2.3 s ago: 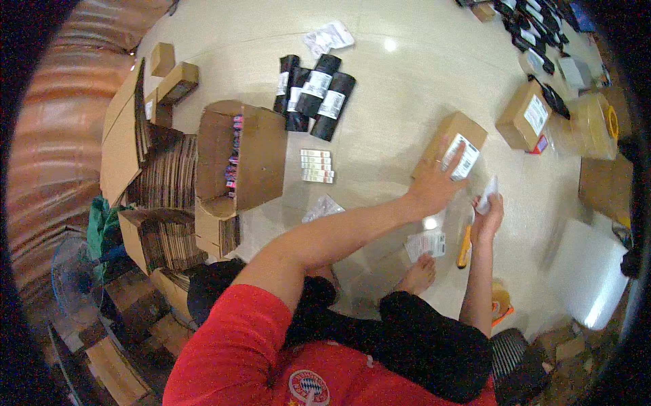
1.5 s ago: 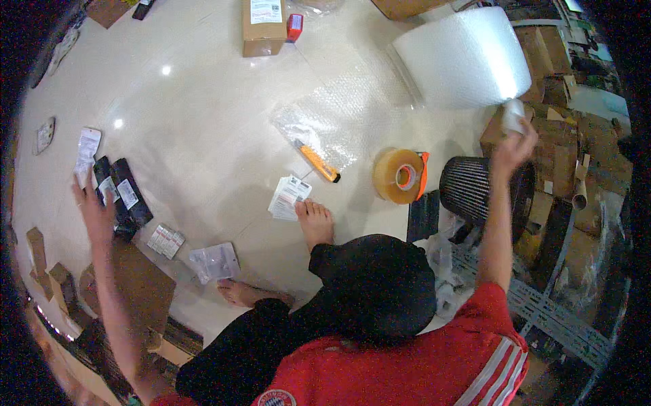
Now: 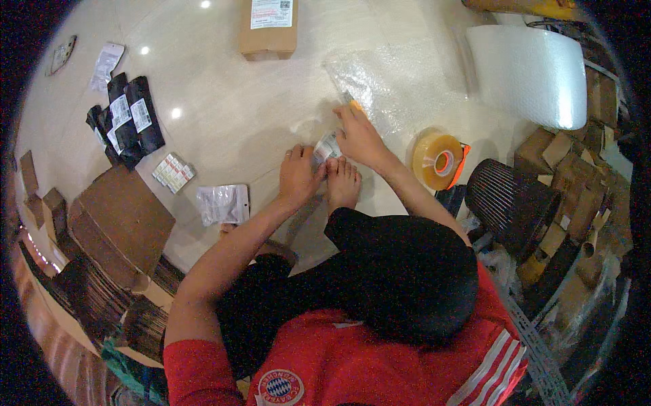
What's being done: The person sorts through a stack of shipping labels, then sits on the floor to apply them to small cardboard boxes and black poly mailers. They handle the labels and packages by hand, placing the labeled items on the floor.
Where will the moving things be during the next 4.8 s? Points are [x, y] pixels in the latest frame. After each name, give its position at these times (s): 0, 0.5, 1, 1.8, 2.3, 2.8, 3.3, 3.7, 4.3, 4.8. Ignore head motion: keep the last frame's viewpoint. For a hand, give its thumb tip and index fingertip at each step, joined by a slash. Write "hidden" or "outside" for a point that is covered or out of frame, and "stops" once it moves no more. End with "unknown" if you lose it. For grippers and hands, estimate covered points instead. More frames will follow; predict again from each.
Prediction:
stack of shipping labels: [325, 150] [313, 140] [300, 88] [282, 80] [282, 83] [277, 84] [267, 84] [265, 84] [267, 79] [270, 86]
smaller stack of shipping labels: hidden hidden hidden [359, 56] [355, 63] [372, 55] [358, 62] [355, 67] [345, 78] [327, 134]
left hand: [321, 164]/[312, 148] [312, 153]/[320, 137] [296, 111]/[309, 78] [298, 106]/[302, 64] [302, 101]/[309, 70] [300, 101]/[303, 70] [296, 97]/[302, 68] [299, 96]/[304, 69] [279, 89]/[280, 80] [283, 93]/[290, 84]
right hand: [338, 126]/[335, 110] [323, 126]/[324, 112] [317, 95]/[323, 66] [347, 74]/[364, 51] [344, 79]/[351, 55] [370, 70]/[382, 51] [363, 75]/[367, 60] [361, 76]/[368, 59] [348, 88]/[360, 64] [338, 142]/[348, 110]

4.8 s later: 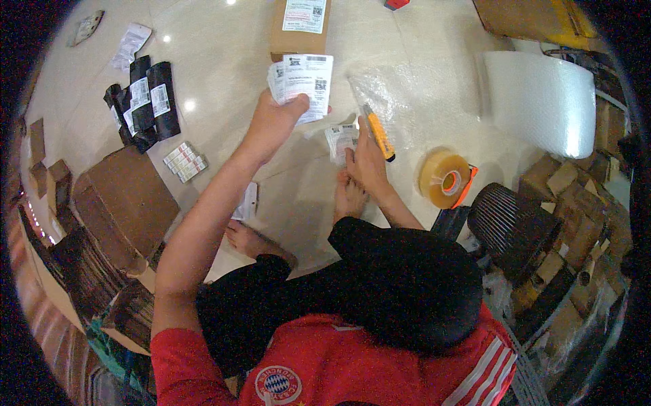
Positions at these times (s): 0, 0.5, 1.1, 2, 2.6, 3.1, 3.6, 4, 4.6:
small cardboard box with label: [300, 24] [300, 24] [300, 24] [296, 54] stops
stack of shipping labels: [302, 87] [315, 120] [309, 141] [302, 150] stops
single shipping label: hidden [335, 108] [350, 111] [346, 121] [335, 133] [333, 136] [335, 136] [335, 138] [325, 138]
left hand: [307, 97]/[314, 89] [319, 126]/[323, 122] [300, 150]/[298, 123] [283, 111]/[304, 86] [304, 90]/[315, 95] [300, 97]/[315, 99] [302, 101]/[318, 102] [311, 110]/[328, 112] [313, 108]/[320, 110]
right hand: [351, 151]/[365, 122] [342, 107]/[344, 76] [363, 99]/[360, 95] [348, 98]/[342, 92] [327, 113]/[324, 97] [326, 117]/[319, 99] [324, 116]/[318, 99] [323, 119]/[316, 103] [331, 106]/[327, 102]

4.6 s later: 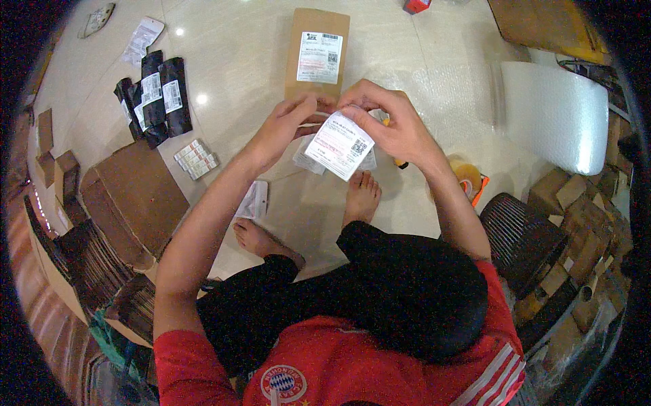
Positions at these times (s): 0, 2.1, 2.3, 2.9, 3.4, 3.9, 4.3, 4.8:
small cardboard box with label: [317, 54] [316, 59] [317, 57] [317, 56] [314, 51] [320, 48] [320, 48] [303, 24]
single shipping label: [340, 144] [316, 61] [317, 58] [317, 58] [316, 61] [321, 49] [321, 49] [309, 18]
white label backing paper: hidden [345, 70] [345, 70] [345, 70] [332, 103] [341, 106] [349, 109] hidden
left hand: [328, 113]/[335, 114] [317, 68]/[315, 77] [317, 66]/[315, 75] [315, 65]/[316, 73] [314, 99]/[313, 104] [303, 140]/[308, 126] [340, 111]/[345, 87] [333, 68]/[331, 38]
right hand: [347, 114]/[343, 109] [358, 36]/[332, 20] [358, 35]/[332, 19] [353, 29]/[331, 13] [327, 15]/[301, 25] [344, 44]/[323, 47] [369, 102]/[360, 92] [550, 180]/[554, 170]

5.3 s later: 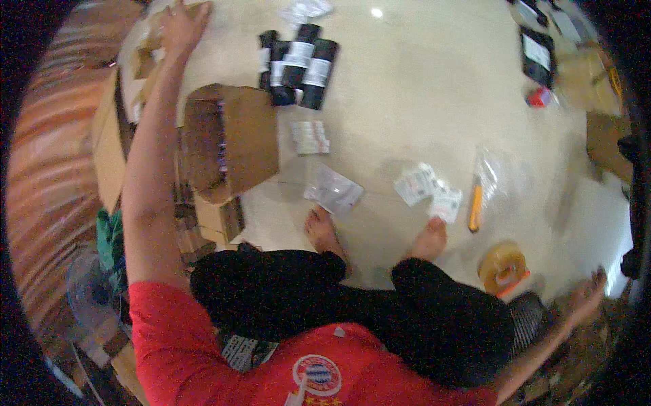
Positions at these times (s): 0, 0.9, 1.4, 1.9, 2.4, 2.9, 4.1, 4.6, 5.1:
stack of shipping labels: [416, 184] [417, 186] [417, 179] [409, 175] [431, 169] [432, 167] [432, 164] [381, 171] [341, 180]
white plastic product pouch: [306, 10] [306, 10] [306, 10] [306, 10] [307, 7] [298, 10] [323, 189] stops
left hand: [210, 1]/outside [404, 190]/[407, 173] [414, 195]/[427, 185] [405, 193]/[418, 182] [338, 23]/[331, 16] [330, 23]/[325, 12] [314, 168]/[319, 165] [374, 185]/[392, 175] [343, 190]/[358, 177]
right hand: [581, 275]/[592, 257] [421, 184]/[431, 172] [427, 175]/[424, 152] [427, 170]/[420, 155] [445, 170]/[442, 166] [445, 167]/[443, 163] [443, 165]/[440, 158] [404, 157]/[400, 145] [506, 69]/[516, 67]

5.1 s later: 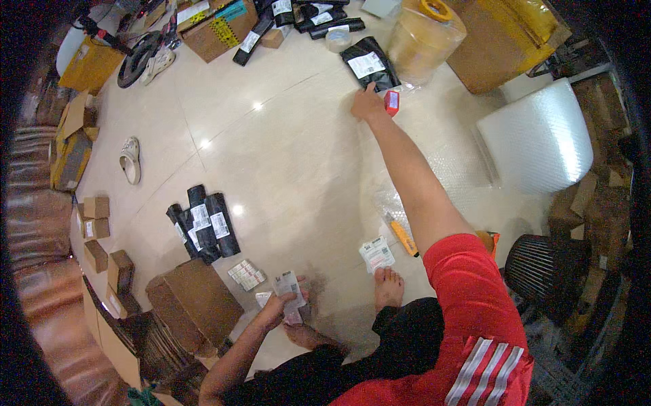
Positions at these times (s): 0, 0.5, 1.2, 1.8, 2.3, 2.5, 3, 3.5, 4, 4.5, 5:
stack of shipping labels: [289, 292] [281, 279] [283, 272] [269, 263] [273, 263] [278, 264] [270, 256] [260, 273] [267, 269] [273, 264] [279, 266]
flat black poly mailer: [368, 65] [305, 168] [298, 210] [262, 124] hidden hidden hidden hidden hidden hidden hidden
left hand: [295, 298]/[301, 281] [288, 283]/[295, 270] [291, 276]/[296, 264] [276, 264]/[281, 252] [282, 267]/[286, 253] [287, 270]/[292, 253] [280, 273]/[291, 245] [277, 299]/[289, 256] [275, 298]/[287, 246] [280, 288]/[292, 247] [282, 281]/[293, 246]
right hand: [356, 103]/[364, 91] [347, 183]/[338, 176] [306, 182]/[302, 176] [265, 98]/[265, 90] [229, 129]/[225, 120] [284, 222]/[276, 212] [269, 237]/[266, 229] [260, 252]/[253, 241] [272, 220]/[270, 221] [382, 239]/[374, 232] [383, 251]/[373, 239]

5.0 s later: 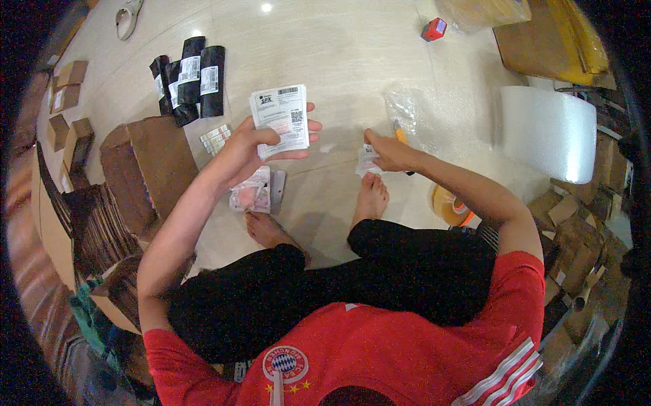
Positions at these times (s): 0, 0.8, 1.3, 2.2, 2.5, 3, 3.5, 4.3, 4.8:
stack of shipping labels: [281, 121] [273, 103] [250, 87] [261, 76] [266, 75] [258, 84] [257, 79] [234, 72] [230, 76]
smaller stack of shipping labels: [369, 160] [308, 79] [324, 19] [321, 0] [278, 29] [278, 33] [300, 11] [301, 29] [295, 33]
left hand: [282, 136]/[302, 105] [276, 113]/[287, 90] [259, 92]/[278, 61] [277, 106]/[286, 63] [285, 106]/[281, 66] [269, 113]/[284, 65] [276, 107]/[283, 62] [242, 84]/[252, 56] [243, 86]/[253, 49]
right hand: [375, 160]/[369, 144] [313, 76]/[306, 66] [352, 26]/[334, 4] [341, 12]/[340, 8] [291, 64]/[302, 44] [299, 53]/[307, 39] [326, 26]/[323, 19] [326, 33]/[317, 29] [321, 33]/[313, 36]

